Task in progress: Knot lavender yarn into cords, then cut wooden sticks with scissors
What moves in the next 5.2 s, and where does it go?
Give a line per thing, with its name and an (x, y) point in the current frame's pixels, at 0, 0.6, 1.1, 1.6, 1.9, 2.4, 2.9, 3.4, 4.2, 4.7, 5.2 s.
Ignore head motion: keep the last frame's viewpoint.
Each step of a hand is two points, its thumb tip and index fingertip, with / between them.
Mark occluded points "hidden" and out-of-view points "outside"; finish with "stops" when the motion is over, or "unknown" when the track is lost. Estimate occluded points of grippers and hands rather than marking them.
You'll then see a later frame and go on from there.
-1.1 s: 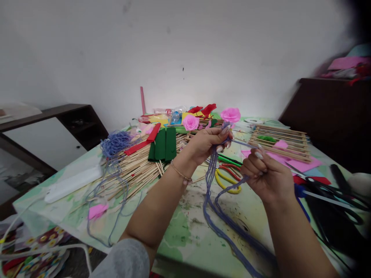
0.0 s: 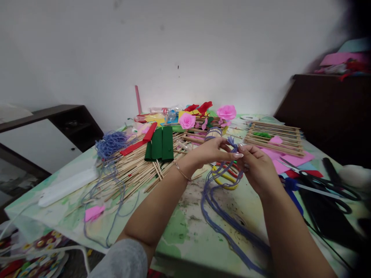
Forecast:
long lavender yarn strands: (210, 195) (210, 195) (210, 196) (211, 198) (211, 196) (212, 199) (212, 199) (212, 198) (217, 202) stops
left hand: (243, 158)/(238, 150) (232, 158)/(237, 155) (229, 153)/(231, 155) (222, 145)/(218, 150) (234, 150)/(227, 160) (237, 148)/(226, 157) (234, 143)/(225, 155) (245, 147)/(236, 154) (236, 153)/(226, 158) (224, 144)/(218, 147) (227, 148)/(212, 153)
right hand: (239, 147)/(242, 154) (246, 144)/(251, 156) (248, 145)/(252, 157) (251, 147)/(254, 155) (248, 147)/(247, 155) (244, 147)/(247, 160) (248, 145)/(251, 159) (241, 148)/(239, 156) (238, 158)/(237, 158) (223, 161)/(224, 172) (235, 152)/(226, 162)

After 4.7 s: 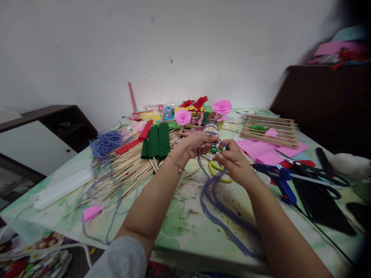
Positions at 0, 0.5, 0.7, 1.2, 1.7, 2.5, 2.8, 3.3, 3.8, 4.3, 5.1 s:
left hand: (219, 138)/(213, 141) (221, 142)/(207, 148) (218, 148)/(209, 154) (218, 148)/(213, 152) (227, 152)/(229, 144) (233, 158)/(228, 159) (235, 157)/(229, 162) (237, 150)/(229, 157) (236, 160)/(233, 160) (229, 148)/(232, 147) (234, 150)/(230, 151)
right hand: (218, 155)/(220, 166) (229, 146)/(221, 156) (230, 146)/(225, 155) (226, 148)/(225, 151) (223, 153)/(226, 162) (238, 142)/(233, 146) (243, 140)/(238, 145) (242, 140)/(235, 143) (243, 140)/(235, 141) (235, 146)/(233, 137) (238, 142)/(232, 140)

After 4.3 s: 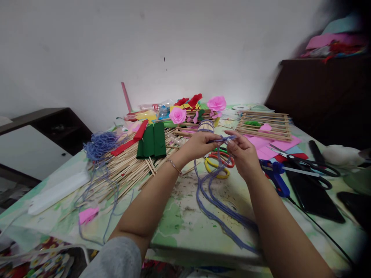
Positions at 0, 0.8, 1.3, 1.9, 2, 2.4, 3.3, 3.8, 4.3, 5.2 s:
left hand: (222, 144)/(225, 144) (227, 146)/(224, 147) (227, 151)/(220, 157) (225, 154)/(217, 158) (229, 152)/(220, 157) (227, 142)/(220, 149) (223, 144)/(223, 147) (219, 150)/(215, 156) (215, 150)/(218, 154) (218, 150)/(213, 157)
right hand: (227, 142)/(225, 133) (230, 138)/(225, 136) (231, 140)/(229, 140) (234, 137)/(233, 141) (235, 136)/(230, 137) (222, 142)/(220, 146) (233, 135)/(228, 146) (245, 133)/(241, 139) (228, 140)/(225, 141) (232, 141)/(233, 147)

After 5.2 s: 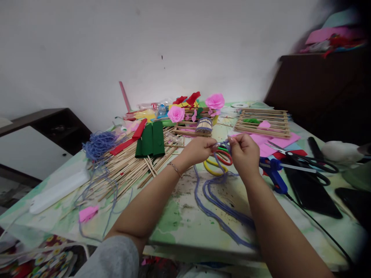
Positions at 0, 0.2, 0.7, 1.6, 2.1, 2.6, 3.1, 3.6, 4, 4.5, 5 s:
left hand: (216, 148)/(210, 155) (224, 153)/(218, 158) (223, 138)/(219, 145) (215, 134)/(215, 139) (212, 135)/(212, 140) (212, 134)/(210, 142) (209, 133)/(212, 137) (207, 133)/(208, 141) (209, 133)/(206, 144) (223, 144)/(217, 150) (218, 138)/(211, 144)
right hand: (229, 139)/(230, 145) (227, 138)/(227, 141) (220, 141)/(220, 137) (211, 149)/(211, 144) (216, 145)/(218, 153) (214, 144)/(214, 153) (214, 145)/(211, 152) (213, 148)/(211, 154) (221, 144)/(217, 143) (220, 147)/(216, 148) (219, 146)/(215, 145)

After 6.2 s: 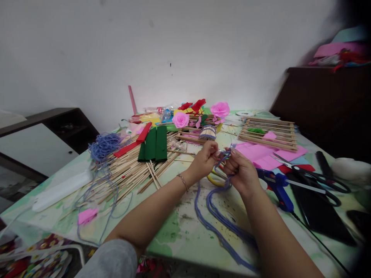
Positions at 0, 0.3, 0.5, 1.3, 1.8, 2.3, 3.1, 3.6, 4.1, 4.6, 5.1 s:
left hand: (221, 153)/(218, 152) (215, 160)/(225, 156) (221, 162)/(227, 153) (227, 162)/(219, 167) (223, 158)/(220, 164) (224, 153)/(221, 154) (218, 159)/(221, 156) (223, 167)/(224, 162) (225, 163)/(223, 164) (218, 149)/(217, 149) (218, 150)/(217, 149)
right hand: (231, 149)/(227, 152) (232, 149)/(229, 152) (231, 149)/(228, 152) (227, 151)/(228, 157) (223, 151)/(223, 157) (227, 151)/(227, 157) (224, 153)/(224, 157) (220, 154)/(220, 160) (221, 155)/(224, 161) (227, 151)/(229, 161) (218, 159)/(222, 167)

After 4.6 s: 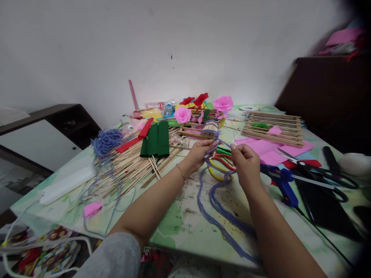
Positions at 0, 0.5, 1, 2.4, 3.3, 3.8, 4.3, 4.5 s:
left hand: (221, 144)/(220, 144) (222, 144)/(220, 144) (225, 148)/(224, 147) (224, 150)/(223, 150) (221, 156)/(229, 159) (232, 155)/(235, 156) (230, 152)/(232, 152) (222, 147)/(225, 149)
right hand: (231, 146)/(233, 156) (221, 154)/(225, 162) (218, 155)/(225, 142) (223, 155)/(223, 156) (243, 155)/(243, 165) (235, 157)/(239, 168) (238, 155)/(237, 164) (230, 154)/(228, 159)

